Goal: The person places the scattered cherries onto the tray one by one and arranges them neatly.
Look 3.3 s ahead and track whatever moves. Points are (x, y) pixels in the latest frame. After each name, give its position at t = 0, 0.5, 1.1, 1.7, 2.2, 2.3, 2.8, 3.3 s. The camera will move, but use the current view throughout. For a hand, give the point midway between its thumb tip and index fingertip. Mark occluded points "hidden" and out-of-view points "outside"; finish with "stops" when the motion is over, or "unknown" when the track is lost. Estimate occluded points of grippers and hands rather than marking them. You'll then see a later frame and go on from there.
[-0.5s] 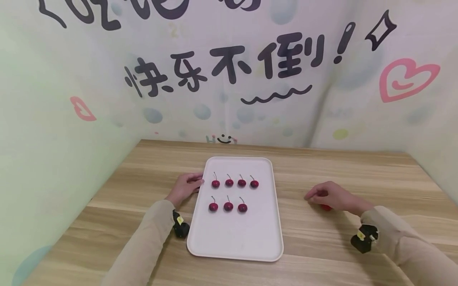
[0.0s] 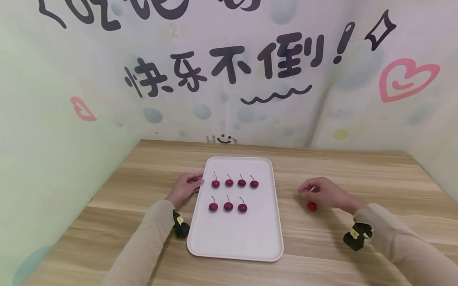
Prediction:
bright red cherry with stem: (312, 207) (288, 204) (265, 205) (258, 206) (260, 206) (259, 206) (258, 206) hidden
right hand: (299, 193) (281, 189) (259, 192) (253, 192) stops

